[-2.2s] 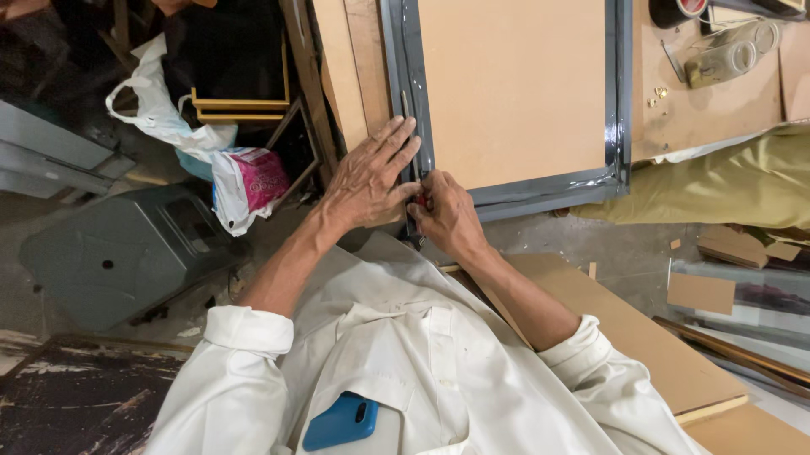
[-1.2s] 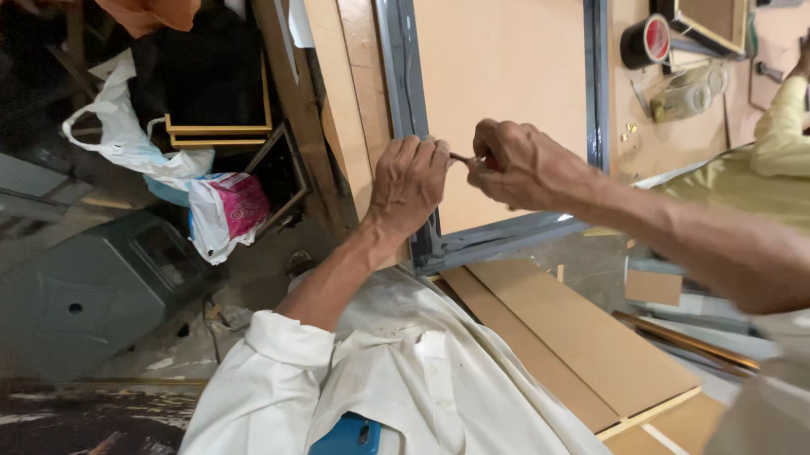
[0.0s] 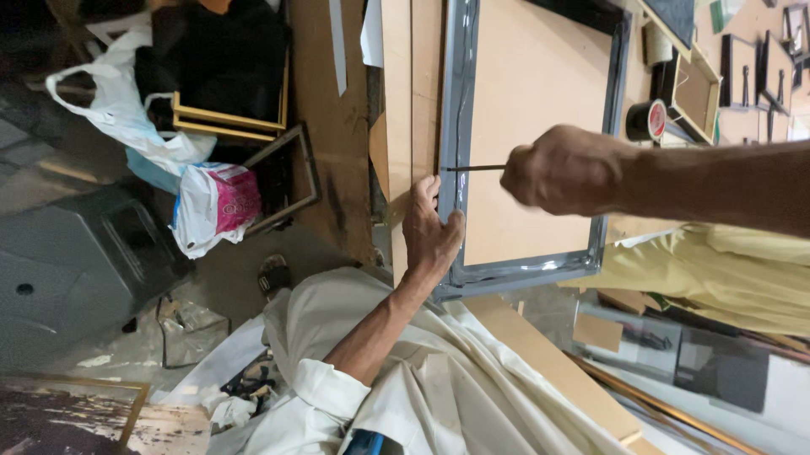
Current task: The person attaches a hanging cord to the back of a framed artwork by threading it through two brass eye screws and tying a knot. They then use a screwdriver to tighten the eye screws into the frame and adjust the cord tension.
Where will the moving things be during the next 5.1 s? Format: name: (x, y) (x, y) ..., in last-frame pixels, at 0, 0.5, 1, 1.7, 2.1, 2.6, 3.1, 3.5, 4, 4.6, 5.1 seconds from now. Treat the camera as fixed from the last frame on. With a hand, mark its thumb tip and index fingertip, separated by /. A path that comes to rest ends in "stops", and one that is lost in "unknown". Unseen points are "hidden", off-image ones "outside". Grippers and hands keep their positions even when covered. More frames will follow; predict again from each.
red-handled screwdriver: (497, 167) (584, 260) (642, 300) (645, 262) (662, 264) (651, 264) (647, 259) (633, 255) (634, 248) (662, 267) (658, 257)
brass ring hanger: (627, 192) (627, 192) (627, 192) (627, 192) (627, 192) (627, 192) (627, 192) (627, 192) (627, 192) (613, 187) (601, 183)
small brass screw: hidden hidden hidden hidden (634, 192) (631, 203) (627, 205) (622, 202) (641, 204) (663, 208) (647, 197)
left hand: (454, 213)/(432, 176) (463, 198)/(444, 162) (619, 205)/(622, 200) (581, 209)/(587, 205) (635, 189)/(629, 189) (639, 192)/(629, 197) (634, 195)/(625, 199) (627, 192)/(621, 199) (646, 190)/(638, 187) (602, 182)/(602, 176) (608, 184)/(605, 181)
right hand: (528, 175)/(542, 170) (592, 293)/(604, 276) (630, 315)/(638, 310) (642, 274)/(647, 270) (655, 280)/(674, 274) (646, 277)/(661, 270) (640, 273)/(659, 265) (628, 271)/(641, 262) (630, 263)/(640, 258) (658, 281)/(669, 274) (657, 280)/(670, 267)

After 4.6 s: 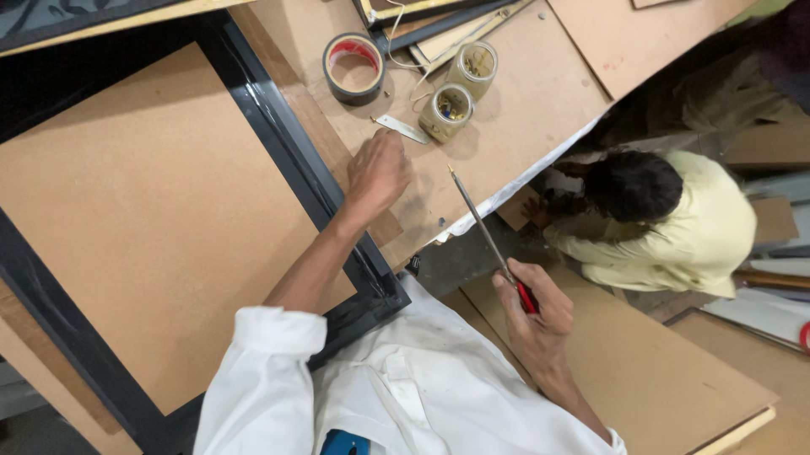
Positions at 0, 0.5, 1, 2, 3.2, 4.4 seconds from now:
red-handled screwdriver: (497, 255) (424, 276) (383, 298) (368, 289) (393, 272) (369, 172)
brass ring hanger: (371, 183) (342, 194) (292, 218) (306, 227) (347, 210) (337, 189)
small brass screw: (451, 168) (353, 206) (302, 228) (299, 226) (350, 212) (323, 187)
left hand: (403, 158)/(397, 152) (333, 201)/(335, 195) (284, 225)/(276, 212) (301, 234)/(302, 228) (346, 212)/(342, 205) (351, 196)/(323, 176)
right hand: (501, 279)/(511, 261) (443, 309)/(442, 286) (402, 331)/(398, 307) (386, 318)/(379, 294) (399, 298)/(403, 278) (386, 165)/(394, 168)

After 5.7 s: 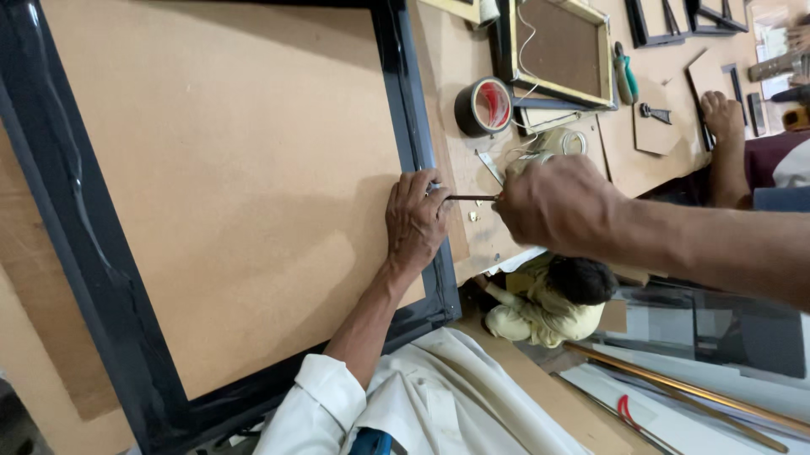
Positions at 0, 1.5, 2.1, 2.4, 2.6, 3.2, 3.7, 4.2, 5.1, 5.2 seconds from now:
left hand: (453, 204)/(447, 195) (449, 205)/(445, 198) (429, 204)/(425, 205) stops
right hand: (510, 202)/(537, 202) (505, 203)/(522, 204) (513, 206)/(525, 193) (510, 210)/(521, 195) (505, 204)/(520, 211) (507, 214)/(515, 195) (517, 203)/(532, 193) (511, 219)/(529, 221) (505, 203)/(524, 217) (512, 208)/(533, 202)

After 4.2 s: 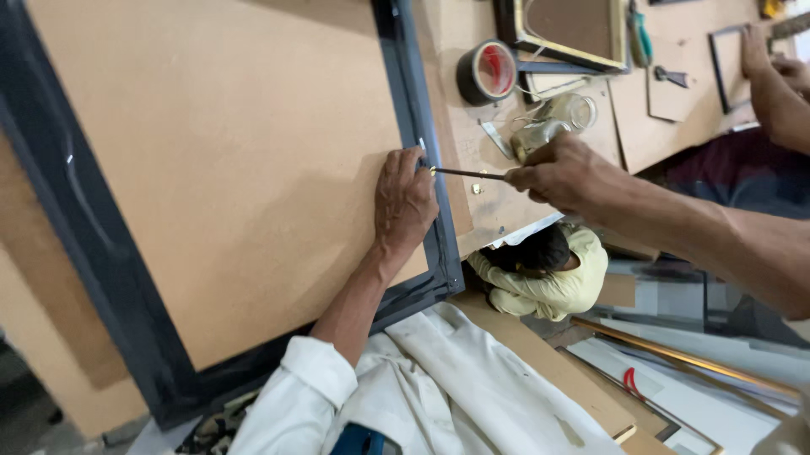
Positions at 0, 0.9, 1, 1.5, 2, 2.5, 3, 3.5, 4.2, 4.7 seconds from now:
red-handled screwdriver: (497, 177) (491, 172) (490, 168) (486, 177) (486, 173) (555, 140) (555, 243) (519, 256) (502, 265) (505, 270)
small brass screw: hidden hidden hidden hidden hidden hidden hidden (467, 153) (459, 189) (470, 198)
left hand: (424, 175)/(423, 178) (426, 177)/(423, 179) (429, 177)/(425, 178) (427, 176)/(424, 181) (426, 174)/(423, 181) (428, 176)/(424, 169) (459, 118)/(461, 118) (463, 155)/(464, 149) (456, 177)/(460, 183) (469, 186)/(472, 190)
right hand: (515, 189)/(534, 190) (508, 172)/(529, 186) (515, 176)/(538, 170) (518, 175)/(532, 175) (513, 175)/(531, 161) (570, 157)/(578, 145) (548, 269)/(552, 259) (522, 282)/(537, 266) (507, 289)/(521, 273) (505, 289)/(526, 276)

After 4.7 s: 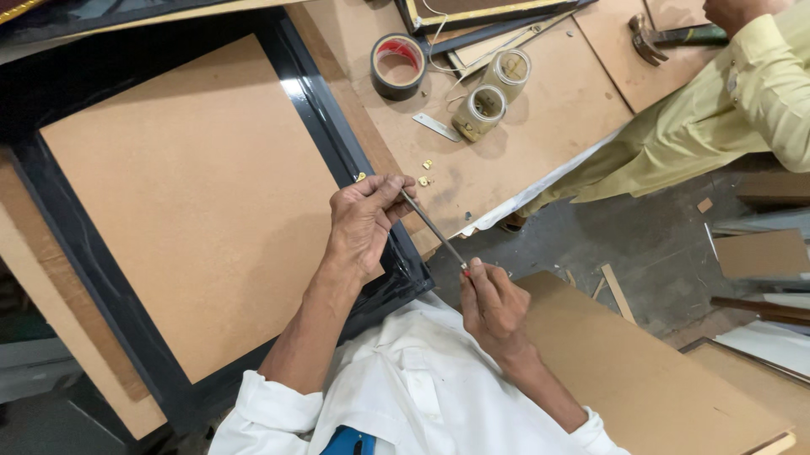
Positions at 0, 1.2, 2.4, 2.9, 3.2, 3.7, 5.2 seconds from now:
red-handled screwdriver: (454, 254) (505, 231) (240, 374) (187, 377) (161, 381) (166, 385) (141, 308)
brass ring hanger: (428, 164) (401, 149) (146, 314) (141, 321) (143, 313) (148, 314) hidden
small brass screw: (402, 191) (448, 160) (165, 306) (124, 328) (126, 317) (147, 315) hidden
left hand: (395, 179)/(405, 182) (398, 155)/(400, 136) (151, 321)/(149, 313) (141, 329)/(139, 324) (145, 318)/(143, 316) (145, 318)/(145, 318) (169, 293)/(158, 288)
right hand: (465, 274)/(473, 256) (520, 264)/(532, 247) (262, 406)/(259, 386) (209, 406)/(194, 381) (171, 421)/(160, 389) (171, 431)/(158, 393) (162, 312)/(134, 294)

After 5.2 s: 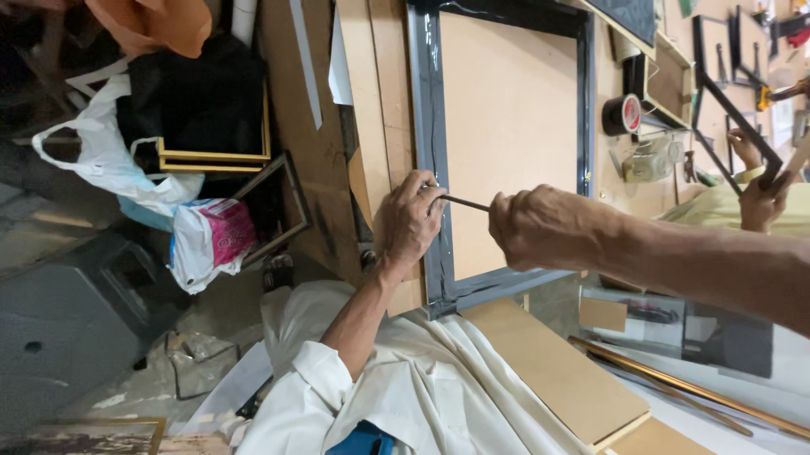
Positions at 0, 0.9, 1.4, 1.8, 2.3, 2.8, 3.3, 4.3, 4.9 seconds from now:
left hand: (446, 202)/(442, 194) (455, 198)/(449, 190) (453, 197)/(448, 190) (431, 193)/(432, 183) (445, 197)/(431, 174) (449, 201)/(436, 176) (443, 197)/(432, 175) stops
right hand: (526, 220)/(514, 199) (515, 202)/(513, 189) (516, 195)/(545, 184) (516, 203)/(535, 198) (519, 205)/(523, 187) (531, 209)/(518, 194) (534, 195)/(545, 201) (508, 199)/(511, 194) (512, 212)/(526, 202)

